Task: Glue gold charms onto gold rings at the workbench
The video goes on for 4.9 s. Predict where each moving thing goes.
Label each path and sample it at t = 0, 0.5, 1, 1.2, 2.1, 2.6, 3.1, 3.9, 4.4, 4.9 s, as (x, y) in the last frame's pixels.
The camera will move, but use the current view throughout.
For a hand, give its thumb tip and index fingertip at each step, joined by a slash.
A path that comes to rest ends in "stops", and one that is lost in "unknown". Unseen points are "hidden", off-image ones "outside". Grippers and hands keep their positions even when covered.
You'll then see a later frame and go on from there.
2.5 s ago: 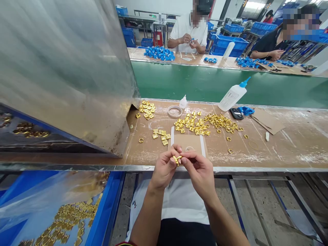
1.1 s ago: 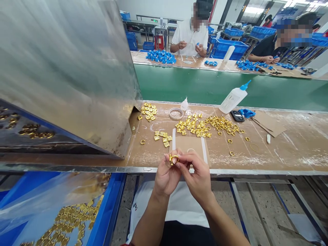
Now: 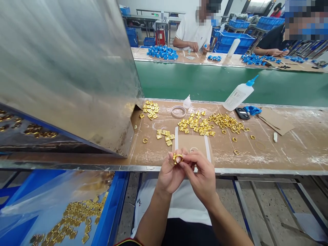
left hand: (174, 151)/(177, 164) (173, 154)/(178, 165) (172, 154)/(177, 166) (172, 153)/(176, 166) (170, 145)/(172, 159) (172, 144)/(176, 157) (176, 146)/(179, 163) (175, 148)/(180, 163) (174, 154)/(179, 167) (171, 150)/(175, 166)

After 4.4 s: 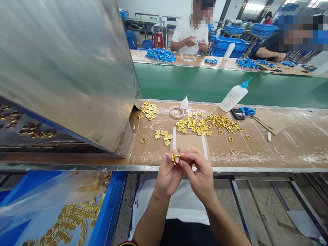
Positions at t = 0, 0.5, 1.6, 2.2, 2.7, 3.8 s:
left hand: (171, 152)/(177, 164) (169, 148)/(173, 163) (173, 150)/(176, 162) (172, 149)/(173, 161) (170, 145)/(173, 162) (170, 145)/(177, 155)

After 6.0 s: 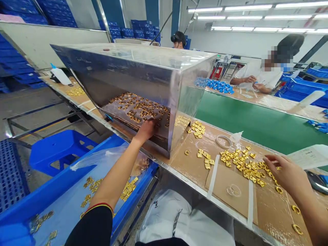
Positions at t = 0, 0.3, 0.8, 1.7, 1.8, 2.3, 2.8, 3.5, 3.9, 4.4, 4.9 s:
square gold charm: (199, 155) (199, 155) (200, 154) (210, 164) (216, 172) (223, 188) (221, 186) (223, 188) (223, 189) (224, 191) (224, 191)
thin glue applicator stick: hidden (272, 214) (273, 216) (273, 214) (273, 212) (239, 190) (241, 191) (242, 190) (245, 190) (237, 191) (234, 191)
left hand: (156, 127)/(161, 126) (162, 139)/(161, 144) (198, 154)/(201, 154) (210, 165)/(210, 164) (216, 172)/(215, 171) (224, 190)/(225, 188) (224, 189)/(221, 184) (227, 193)/(224, 187) (227, 193)/(227, 190) (228, 197)/(228, 191) (229, 197)/(227, 192)
right hand: (260, 151)/(263, 159) (272, 214)/(269, 215) (277, 215)/(266, 214) (274, 212)/(268, 213) (274, 211)/(267, 212) (241, 190)/(235, 189) (242, 188)/(235, 188) (247, 188)/(242, 188) (254, 188)/(244, 189) (244, 190)/(237, 191) (240, 191)/(234, 191)

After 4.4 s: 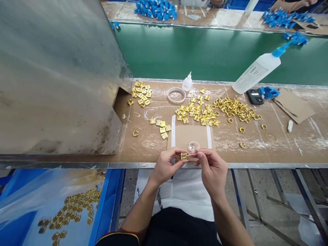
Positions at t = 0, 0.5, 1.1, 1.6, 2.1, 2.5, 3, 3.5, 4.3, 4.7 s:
right hand: (198, 151)/(194, 153) (195, 152)/(191, 154) (193, 153)/(188, 155) (192, 153)/(187, 155) (194, 153)/(189, 155) (193, 153)/(188, 156) (195, 154)/(190, 159) (195, 154)/(190, 158) (193, 154)/(187, 158) (193, 154)/(188, 157)

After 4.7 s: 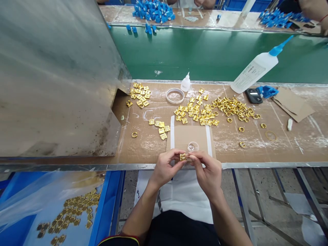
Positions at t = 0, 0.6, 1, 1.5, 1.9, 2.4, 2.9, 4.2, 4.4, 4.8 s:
thin glue applicator stick: (188, 156) (189, 156) (189, 157) (189, 157) (192, 154) (194, 146) (199, 147) (199, 145) (202, 145) (194, 156)
right hand: (192, 154)/(187, 158) (192, 155)/(186, 157) (192, 153)/(187, 158) (192, 154)/(188, 158) (198, 151)/(193, 154) (198, 145)/(193, 147) (203, 144)/(199, 146) (202, 143)/(198, 146) (208, 142)/(203, 144) (200, 152)/(195, 154)

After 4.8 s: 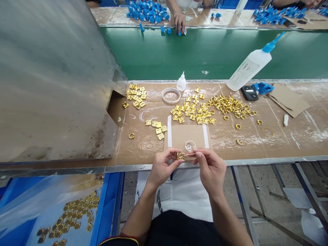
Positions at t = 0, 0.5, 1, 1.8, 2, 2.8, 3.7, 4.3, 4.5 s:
right hand: (197, 151)/(192, 153) (191, 152)/(186, 154) (189, 153)/(184, 154) (189, 152)/(185, 153) (190, 152)/(185, 154) (191, 152)/(185, 156) (190, 153)/(183, 157) stops

